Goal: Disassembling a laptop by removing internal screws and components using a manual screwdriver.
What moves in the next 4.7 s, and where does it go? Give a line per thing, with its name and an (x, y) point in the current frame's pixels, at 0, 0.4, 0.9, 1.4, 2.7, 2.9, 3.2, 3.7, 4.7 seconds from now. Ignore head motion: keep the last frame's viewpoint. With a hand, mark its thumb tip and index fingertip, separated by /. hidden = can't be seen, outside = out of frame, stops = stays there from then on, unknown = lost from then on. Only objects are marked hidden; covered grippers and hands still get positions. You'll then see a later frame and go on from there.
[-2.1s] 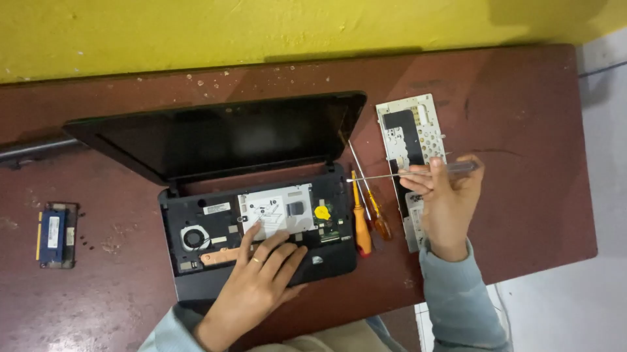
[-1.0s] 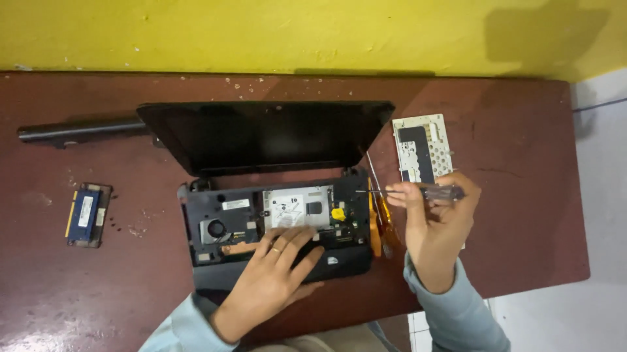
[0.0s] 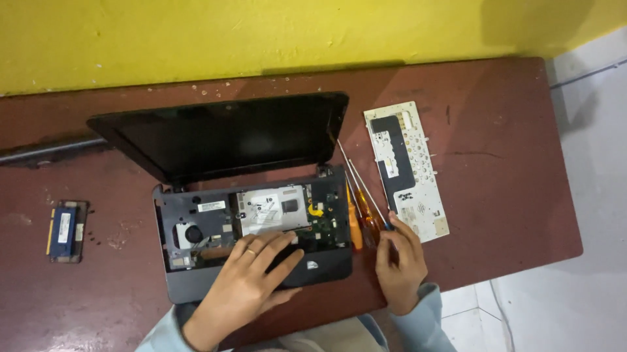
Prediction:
black laptop palm rest cover: (257, 239) (230, 248) (140, 275) (237, 239) (257, 229) stops
orange screwdriver with red cap: (354, 219) (354, 219) (354, 219) (354, 219) (354, 219) (354, 219) (369, 217) (389, 228) (317, 274)
left hand: (298, 287)/(300, 252) outside/(220, 286) outside/(114, 313) outside/(104, 294) (179, 266)/(170, 258) (267, 299)/(267, 275) (278, 289)/(290, 275) (281, 286)/(290, 272) (283, 283)/(289, 272)
right hand: (384, 234)/(382, 232) (386, 235)/(383, 234) outside/(228, 293) (291, 293)/(264, 253) (360, 258)/(359, 231) (360, 258)/(356, 230) (392, 246)/(384, 227) (381, 223)/(412, 228) (311, 272)/(314, 269)

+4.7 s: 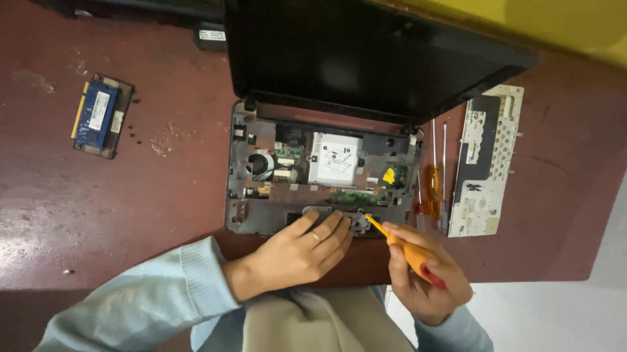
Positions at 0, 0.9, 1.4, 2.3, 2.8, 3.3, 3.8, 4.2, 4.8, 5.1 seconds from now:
orange screwdriver with red cap: (409, 252) (394, 245) (403, 238) (400, 234) (404, 237) (402, 227) (411, 222) (406, 231) (408, 229) (429, 219)
left hand: (342, 245)/(349, 234) (346, 249)/(349, 233) (399, 247)/(414, 232) (395, 243)/(403, 235) (399, 246)/(402, 236) (399, 249)/(395, 219) (350, 214)/(365, 196) (380, 233)/(409, 209) (391, 273)/(397, 219) (353, 216)/(371, 196)
right hand: (393, 246)/(424, 251) (402, 286)/(383, 249) (420, 292)/(411, 235) (413, 249)/(416, 241) (419, 257)/(417, 249) (392, 255)/(411, 225) (422, 232)/(424, 221) (412, 264)/(416, 248) (406, 248)/(417, 226) (446, 227)/(459, 215)

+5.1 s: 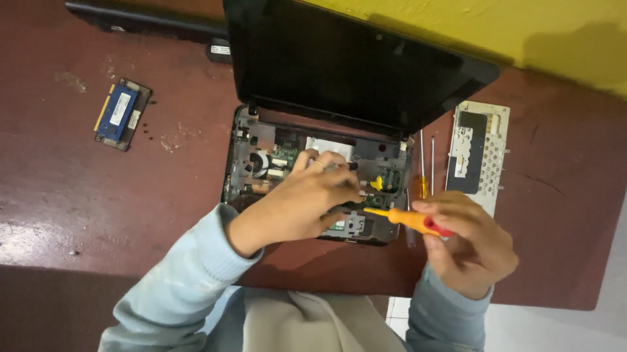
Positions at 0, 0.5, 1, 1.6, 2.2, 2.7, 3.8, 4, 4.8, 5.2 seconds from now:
orange screwdriver with red cap: (411, 220) (434, 219) (367, 231) (366, 232) (361, 234) (366, 228) (374, 216) (374, 220) (377, 205) (379, 202)
left hand: (344, 219)/(361, 201) (347, 215)/(340, 218) (246, 207)/(247, 214) (267, 245)/(254, 197) (261, 231)/(255, 195) stops
right hand: (426, 228)/(435, 214) (473, 229)/(493, 214) (387, 249)/(399, 230) (384, 251)/(393, 232) (379, 256)/(388, 235) (383, 244)/(400, 221) (392, 224)/(414, 205) (391, 232)/(412, 212) (401, 209)/(419, 189) (404, 199)/(419, 182)

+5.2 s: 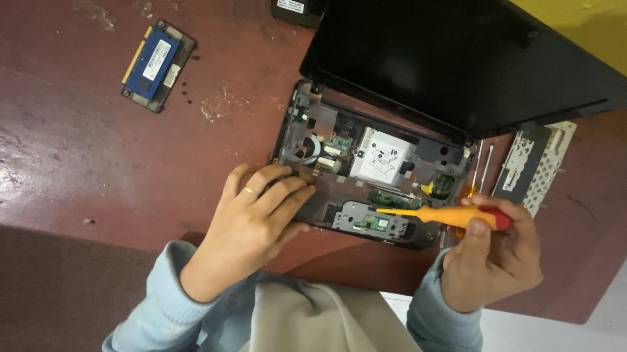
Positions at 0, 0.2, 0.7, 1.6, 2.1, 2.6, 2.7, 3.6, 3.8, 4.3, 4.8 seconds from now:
orange screwdriver with red cap: (448, 215) (450, 215) (445, 232) (410, 266) (427, 253) (423, 252) (426, 252) (422, 252) (425, 255) (434, 254) (466, 276)
left hand: (306, 223)/(311, 185) (308, 223)/(311, 185) (309, 222)/(310, 185) (334, 239)/(345, 189) (439, 270)/(435, 242) (421, 276)/(423, 237) (403, 258)/(441, 242) (420, 271)/(416, 240) (406, 243)/(428, 242) (362, 217)/(379, 206) (373, 251)/(377, 228)
right hand: (483, 220)/(501, 203) (485, 221)/(504, 203) (466, 241)/(490, 229) (450, 299)/(412, 294) (413, 273)/(435, 238) (425, 268)/(433, 253) (437, 275)/(452, 252) (416, 281)/(437, 242) (435, 271)/(429, 250) (426, 257)/(428, 241) (508, 290)/(488, 274)

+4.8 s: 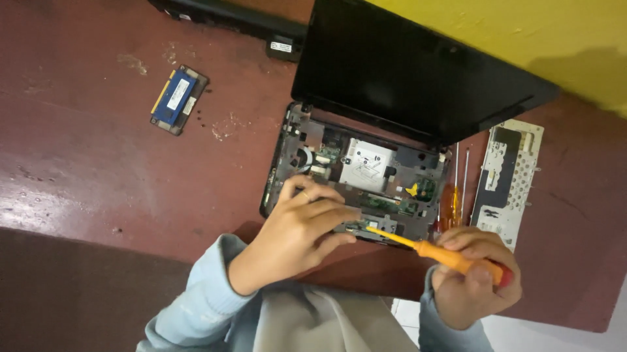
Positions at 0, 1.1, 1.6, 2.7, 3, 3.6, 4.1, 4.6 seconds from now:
orange screwdriver with red cap: (443, 255) (390, 250) (385, 249) (349, 263) (362, 246) (360, 248) (359, 242) (363, 244)
left hand: (357, 237)/(359, 216) (304, 231)/(293, 201) (302, 227)/(294, 201) (313, 248)/(312, 205) (353, 254)/(373, 246) (351, 246)/(362, 237) (350, 249)/(367, 233) (355, 248)/(366, 234)
right hand: (478, 262)/(462, 253) (396, 252)/(397, 245) (388, 252)/(389, 242) (336, 296)/(340, 245) (376, 257)/(362, 247) (373, 265)/(362, 245) (376, 263)/(368, 247) (372, 265)/(368, 251)

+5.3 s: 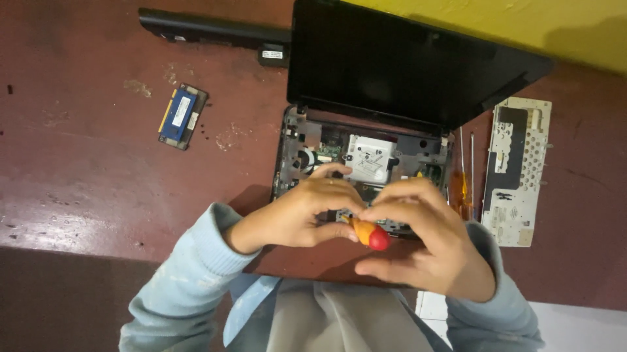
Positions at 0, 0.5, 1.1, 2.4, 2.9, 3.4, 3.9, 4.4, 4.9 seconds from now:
orange screwdriver with red cap: (365, 232) (364, 229) (376, 225) (426, 223) (436, 206) (430, 208) (421, 217) (402, 221) (399, 219)
left hand: (360, 241)/(367, 224) (359, 244)/(369, 220) (322, 217)/(334, 205) (341, 205)/(339, 206) (339, 203)/(331, 211) (346, 205)/(340, 210) (344, 204)/(339, 208) (340, 200)/(333, 209) (341, 201)/(334, 209)
right hand: (362, 273)/(367, 210) (361, 266)/(359, 213) (370, 238)/(371, 217) (452, 231)/(446, 211) (467, 204)/(460, 193) (456, 213)/(448, 196) (447, 227)/(439, 205) (414, 228)/(415, 210) (407, 226)/(413, 206)

